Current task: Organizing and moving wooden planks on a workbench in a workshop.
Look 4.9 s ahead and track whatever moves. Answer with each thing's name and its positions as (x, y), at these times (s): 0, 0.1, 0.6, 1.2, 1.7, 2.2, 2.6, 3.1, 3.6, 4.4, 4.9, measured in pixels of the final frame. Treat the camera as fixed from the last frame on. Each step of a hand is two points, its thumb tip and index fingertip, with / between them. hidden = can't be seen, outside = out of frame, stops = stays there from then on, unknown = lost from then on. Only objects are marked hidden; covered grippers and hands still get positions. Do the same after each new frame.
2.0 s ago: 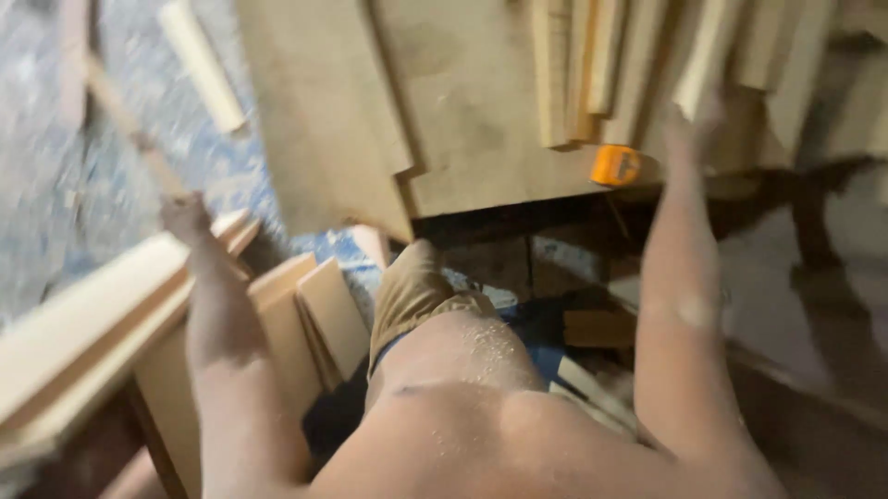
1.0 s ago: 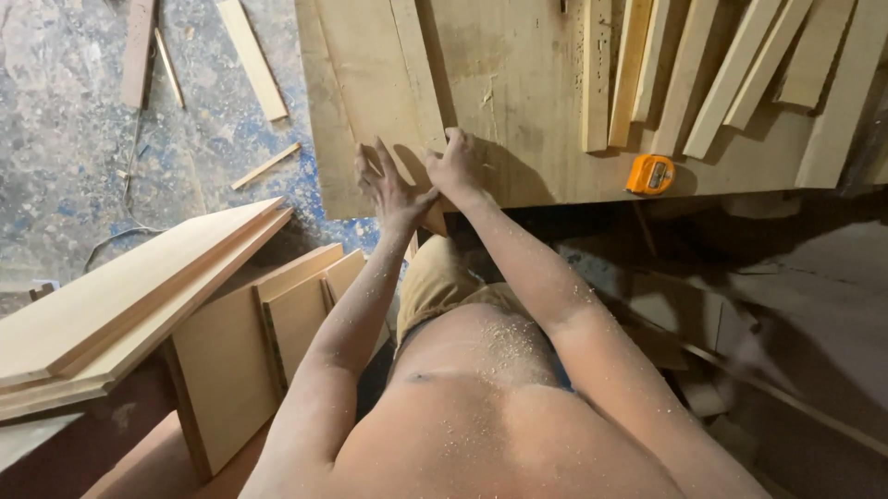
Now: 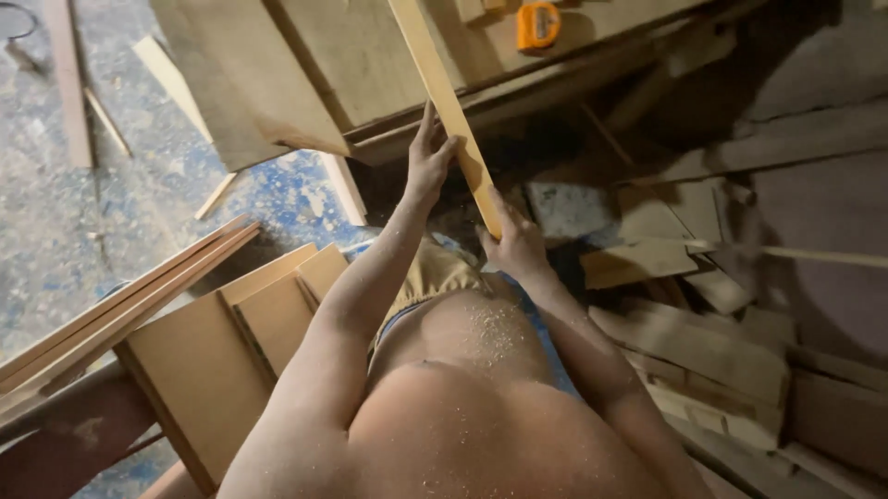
long narrow wooden strip: (444, 100) (456, 94) (466, 56) (463, 44) (460, 38) (460, 43) (449, 13) (450, 9) (458, 11) outside outside
orange tape measure: (537, 26) (537, 26) (537, 26) (537, 26) (537, 26) (537, 26) (591, 3) hidden hidden outside outside
left hand: (460, 136)/(432, 97) (468, 130)/(446, 93) (464, 71)/(450, 41) (459, 48)/(444, 13) (454, 28)/(439, 1) (446, 32)/outside (450, 15)/outside (456, 31)/(439, 10) (459, 17)/outside (452, 38)/(448, 10) (444, 16)/outside
right hand: (482, 228)/(490, 186) (489, 214)/(498, 178) (483, 163)/(495, 125) (491, 156)/(509, 173) (502, 151)/(509, 162) (509, 89)/(507, 47) outside/(594, 6) (561, 8)/outside (500, 122)/(492, 83) (488, 111)/(469, 49) (481, 99)/(476, 35)

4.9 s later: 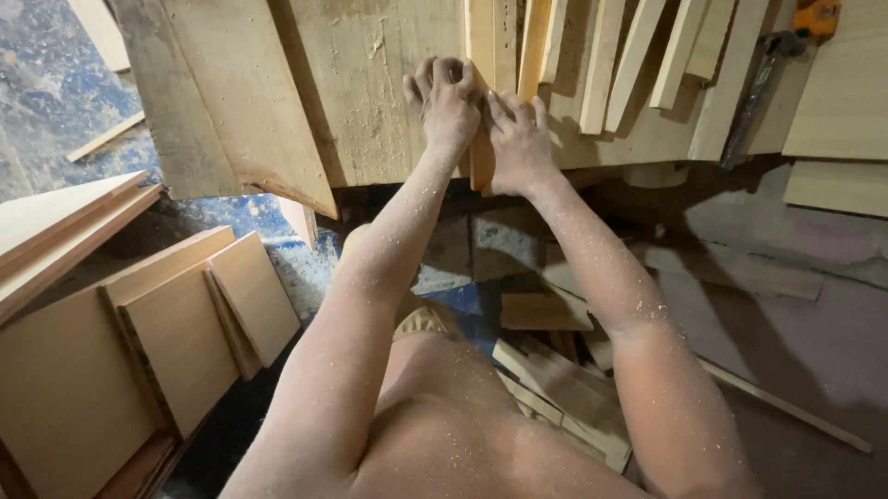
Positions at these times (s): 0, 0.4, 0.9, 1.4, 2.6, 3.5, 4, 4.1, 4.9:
long narrow wooden strip: (480, 69) (484, 53) (480, 45) (483, 33) (483, 14) outside (484, 35) (488, 50) (529, 282)
dark metal hammer: (758, 94) (758, 94) (758, 94) (758, 94) (758, 94) (758, 94) (758, 94) (758, 94) (761, 121)
thin wood sliver: hidden hidden hidden hidden hidden hidden outside outside (505, 168)
left hand: (468, 100)/(474, 69) (477, 100)/(479, 81) (468, 101)/(476, 67) (475, 86)/(479, 73) (473, 74)/(475, 46) (473, 54)/(476, 17) (474, 124)/(480, 91) (475, 141)/(480, 111) (507, 232)/(546, 232)
right hand: (483, 196)/(494, 130) (476, 161)/(480, 88) (494, 148)/(482, 69) (479, 112)/(484, 57) (507, 94)/(484, 29) (512, 72)/(486, 1) (504, 147)/(484, 92) (501, 154)/(486, 117) (545, 398)/(562, 366)

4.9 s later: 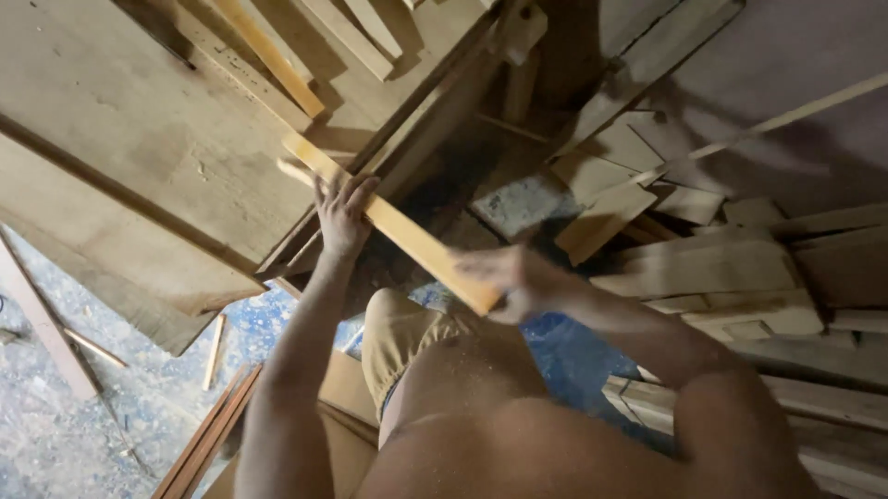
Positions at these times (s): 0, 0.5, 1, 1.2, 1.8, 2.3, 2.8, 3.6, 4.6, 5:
long narrow wooden strip: (393, 225) (381, 134) (390, 138) (392, 130) (323, 185) (338, 194) (320, 190) (320, 176) (303, 160) (298, 154)
thin wood sliver: (296, 171) hidden hidden hidden (379, 223) (371, 221) (362, 233) (342, 212) (302, 183) (269, 171)
left hand: (366, 206)/(379, 180) (350, 202)/(331, 180) (362, 193)/(346, 205) (362, 183)/(353, 184) (340, 187)/(308, 187) (347, 196)/(329, 188) (319, 205)/(314, 191) (317, 190)/(288, 154) (295, 156)/(293, 157) (286, 163)/(282, 150)
right hand: (496, 298)/(465, 261) outside outside outside (424, 253)/(397, 235) (416, 248)/(389, 240) (398, 253)/(380, 247) (382, 233)/(357, 213) (350, 188)/(351, 191) (354, 181)/(340, 181)

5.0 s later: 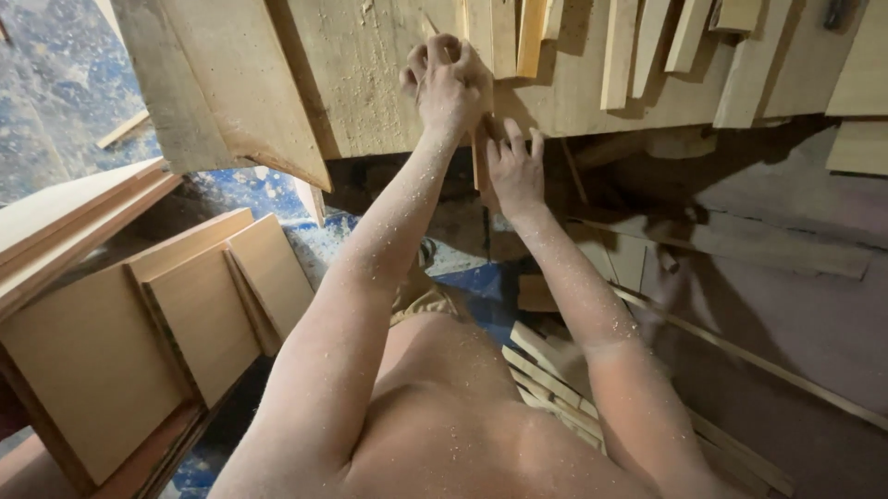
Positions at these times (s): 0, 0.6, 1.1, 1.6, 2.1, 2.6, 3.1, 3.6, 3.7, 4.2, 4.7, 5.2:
long narrow wooden strip: (481, 76) (481, 52) (482, 37) (481, 0) outside outside outside outside outside (490, 12) (489, 177) (475, 238)
thin wood sliver: (447, 69) (445, 46) (441, 31) outside outside outside hidden hidden hidden (454, 46) (453, 80) (384, 160)
left hand: (468, 77)/(472, 57) (461, 69)/(476, 32) (470, 75)/(479, 47) (463, 53)/(479, 22) (476, 44)/(478, 28) (464, 27)/(479, 0) (474, 8)/outside outside (470, 5)/outside (481, 107)/(487, 89) (498, 223)/(489, 210) (380, 191)/(359, 173)
right hand: (500, 148)/(491, 138) (506, 152)/(488, 113) (497, 162)/(479, 97) (496, 139)/(478, 65) (498, 118)/(481, 50) (502, 93)/(487, 9) (505, 82)/outside (506, 69)/outside (499, 74)/outside (499, 153)/(496, 133) (487, 329)/(500, 284) (492, 306)/(511, 274)

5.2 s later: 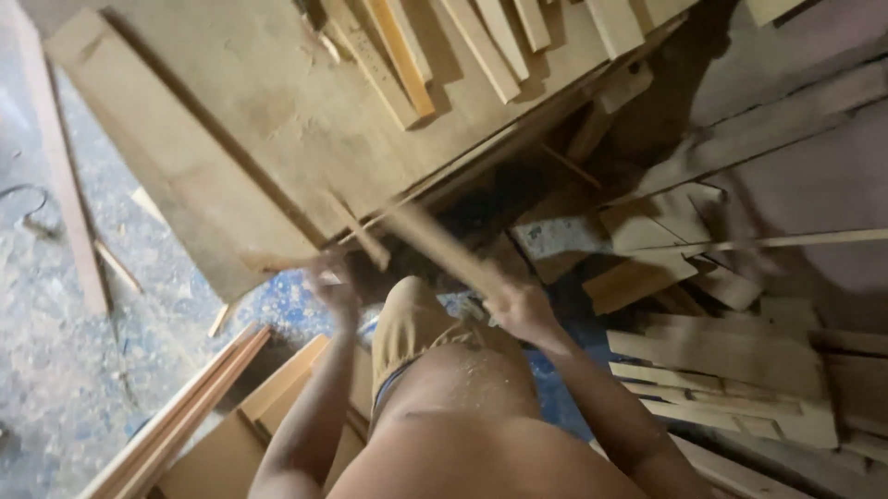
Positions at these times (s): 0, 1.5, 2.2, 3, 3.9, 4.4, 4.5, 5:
wide wooden board: (180, 146) (246, 269) (419, 251) (391, 187) (377, 167) (360, 156) (360, 164) (402, 213)
left hand: (352, 249)/(334, 244) (352, 271)/(270, 280) (433, 253)/(379, 237) (373, 200)/(360, 174) (359, 191)/(348, 155) (349, 185)/(341, 144) (358, 189)/(346, 152) (406, 232)/(391, 217)
right hand: (492, 299)/(488, 263) (359, 271)/(359, 251) (526, 304)/(527, 299) (487, 271)/(487, 279) (478, 253)/(478, 267) (463, 244)/(466, 247) (466, 256)/(470, 254) (525, 303)/(528, 301)

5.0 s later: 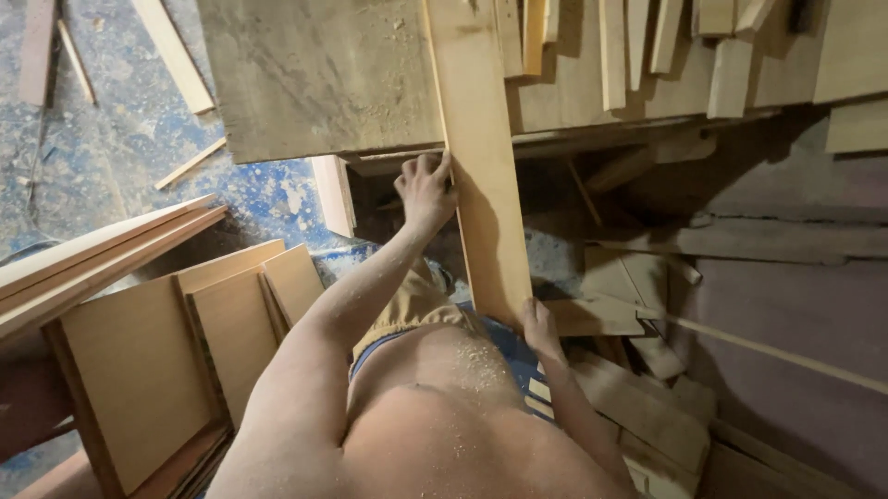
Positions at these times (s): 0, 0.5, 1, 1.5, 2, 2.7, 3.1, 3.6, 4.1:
wide wooden board: (481, 159) (488, 198) (476, 151) (471, 125) (472, 112) (466, 70) (466, 57) (470, 91) (468, 65)
left hand: (455, 180)/(448, 159) (452, 63)/(443, 42) (461, 191)/(445, 155) (444, 149)/(441, 112) (439, 140)/(437, 98) (427, 78)/(429, 36) (437, 52)/(423, 16) (438, 90)/(428, 47) (433, 84)/(429, 30)
right hand: (529, 298)/(526, 297) (537, 333)/(538, 334) (526, 295)/(521, 299) (513, 252)/(505, 262) (508, 234)/(508, 241) (503, 188)/(499, 207) (500, 166)/(497, 181) (493, 164)/(511, 137) (503, 187)/(492, 128)

